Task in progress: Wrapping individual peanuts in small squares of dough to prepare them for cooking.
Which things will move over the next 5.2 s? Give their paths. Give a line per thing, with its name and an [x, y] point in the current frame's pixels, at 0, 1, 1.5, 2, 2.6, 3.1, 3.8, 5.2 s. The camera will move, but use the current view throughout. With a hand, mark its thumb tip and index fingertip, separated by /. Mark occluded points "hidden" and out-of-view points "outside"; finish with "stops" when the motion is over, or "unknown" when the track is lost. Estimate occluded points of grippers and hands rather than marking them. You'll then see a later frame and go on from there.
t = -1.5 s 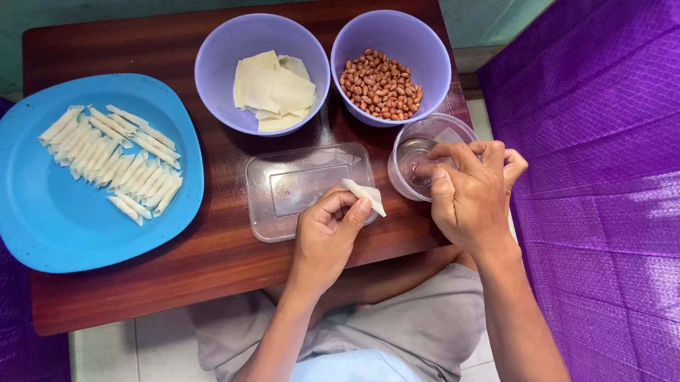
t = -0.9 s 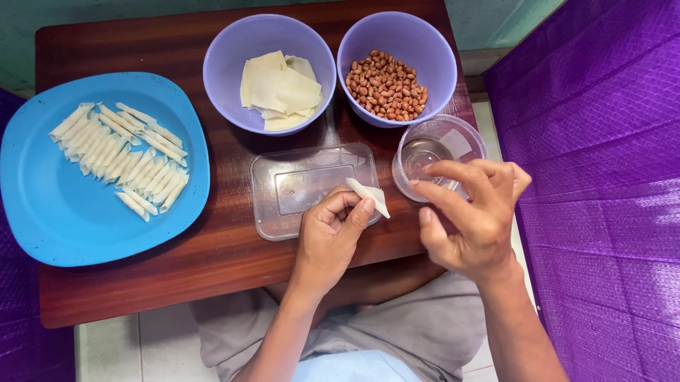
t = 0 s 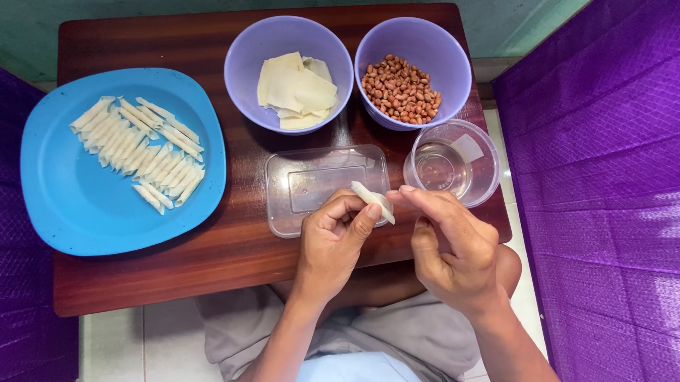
rolled dough stick: [373, 201] [252, 216] [200, 232] [118, 229] [65, 206] [82, 220] [105, 222] [105, 222]
left hand: [378, 211]/[380, 219] [259, 229]/[253, 222] [187, 253]/[183, 245] [85, 273]/[76, 266] [31, 229]/[37, 226] [71, 229]/[75, 233] [59, 219]/[62, 225] [250, 105]/[255, 99]
right hand: [420, 228]/[406, 190] [266, 235]/[260, 190] [199, 256]/[184, 192] [108, 251]/[99, 180] [69, 217]/outside [90, 208]/[31, 169] [147, 200]/[141, 171] [291, 102]/[270, 55]

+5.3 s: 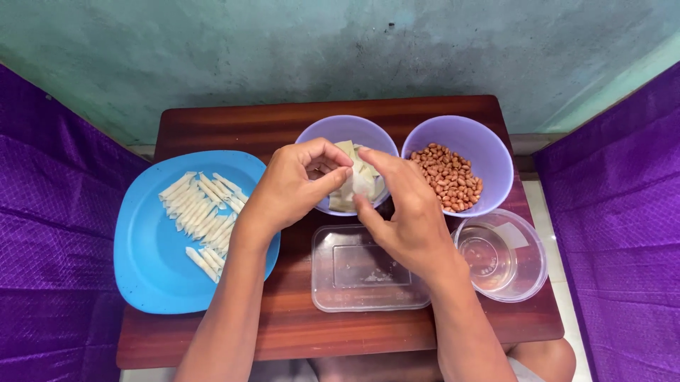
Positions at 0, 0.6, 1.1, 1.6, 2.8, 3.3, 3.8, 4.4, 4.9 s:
small square dough wrapper: [360, 183] [366, 164] [364, 176] [361, 177] [378, 196] [372, 184] [364, 178] [358, 177] [357, 184]
left hand: [345, 176]/[348, 168] [366, 188]/[365, 139] [363, 172]/[368, 171] [367, 187]/[367, 159] [365, 207]/[376, 178] [358, 181]/[364, 177] [356, 178]/[366, 181] [362, 182]/[363, 158] [358, 171]/[361, 161]
right hand: [360, 194]/[358, 149] [386, 172]/[392, 135] [377, 177]/[386, 139] [381, 183]/[379, 142] [401, 189]/[384, 132] [392, 187]/[382, 140] [384, 174]/[388, 135] [373, 180]/[389, 140] [374, 180]/[390, 142]

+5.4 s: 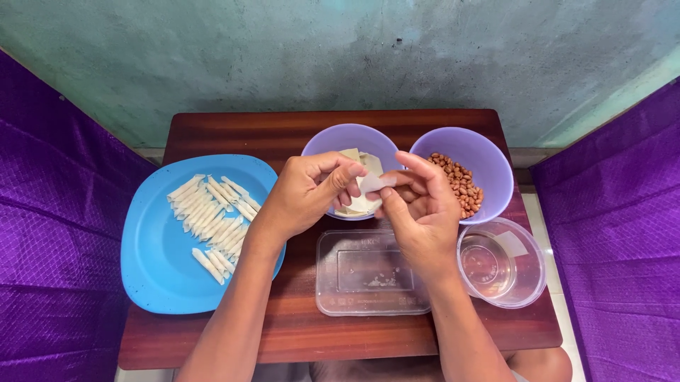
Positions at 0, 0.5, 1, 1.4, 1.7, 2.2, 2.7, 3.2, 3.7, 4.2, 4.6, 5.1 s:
small square dough wrapper: [373, 184] [373, 190] [372, 187] [368, 193] [368, 194] [375, 259] [380, 270] [381, 264] [390, 273] stops
left hand: [358, 166]/[362, 182] [365, 182]/[371, 164] [369, 193]/[370, 162] [359, 178]/[368, 163] [359, 180]/[368, 163] [354, 271]/[365, 254] [369, 274]/[370, 259] [376, 274]/[369, 266] [411, 241]/[415, 230] [430, 207]/[440, 201] [432, 207]/[441, 204] [432, 207]/[438, 207]
right hand: [385, 189]/[401, 151] [389, 191]/[405, 153] [376, 193]/[406, 145] [386, 187]/[413, 141] [378, 193]/[410, 145] [393, 267]/[398, 233] [405, 277]/[403, 247] [410, 276]/[407, 262] [467, 268]/[458, 250] [448, 201]/[445, 187] [438, 202]/[437, 164] [478, 173]/[465, 165]

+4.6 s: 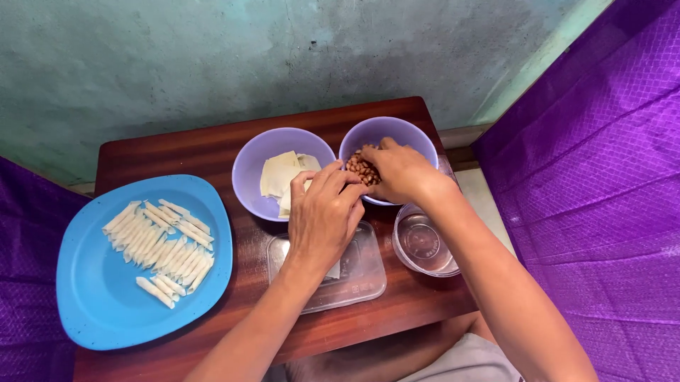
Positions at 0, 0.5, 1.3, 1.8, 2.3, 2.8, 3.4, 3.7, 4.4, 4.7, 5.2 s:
small square dough wrapper: [334, 271] [334, 271] [334, 271] [334, 271] [334, 271] [334, 271] [317, 262] [321, 254] [328, 258] stops
left hand: [357, 196]/[364, 191] [357, 195]/[363, 194] [356, 196]/[363, 193] [354, 195]/[361, 192] [323, 266]/[328, 253] [302, 257]/[305, 246] [305, 265]/[309, 258] [323, 279]/[322, 272] [326, 280]/[327, 276] stops
right hand: [372, 189]/[366, 154] [392, 156]/[381, 151] [392, 171]/[387, 164] [389, 156]/[385, 160] [362, 273]/[353, 265] [321, 246]/[308, 242] [314, 237]/[311, 234] [337, 263]/[328, 260] [335, 273]/[332, 272] [331, 274]/[329, 273] [332, 275]/[326, 270]

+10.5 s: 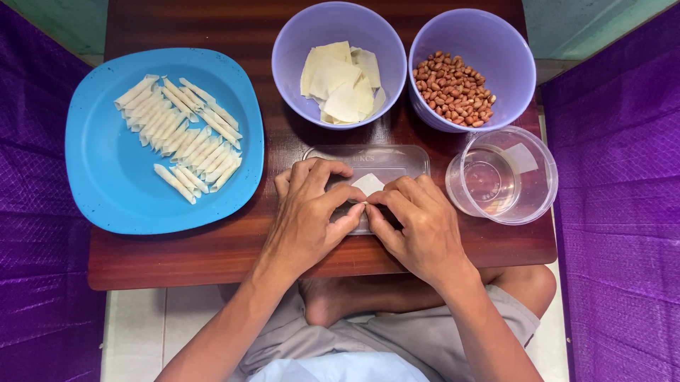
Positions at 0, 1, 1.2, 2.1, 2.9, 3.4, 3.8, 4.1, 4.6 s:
left hand: [362, 209]/[360, 201] [362, 206]/[358, 200] [362, 205]/[361, 195] [362, 201]/[359, 195] [361, 199]/[360, 189] [362, 197]/[360, 191] [361, 197]/[359, 193] [356, 194]/[355, 181] [354, 224]/[359, 211]
right hand: [368, 205]/[370, 203] [370, 200]/[371, 199] [371, 197]/[370, 197] [372, 198]/[369, 196] [371, 196]/[369, 194] [371, 195]/[371, 193] [369, 194]/[370, 189] [370, 193]/[368, 192] [371, 202]/[374, 191]

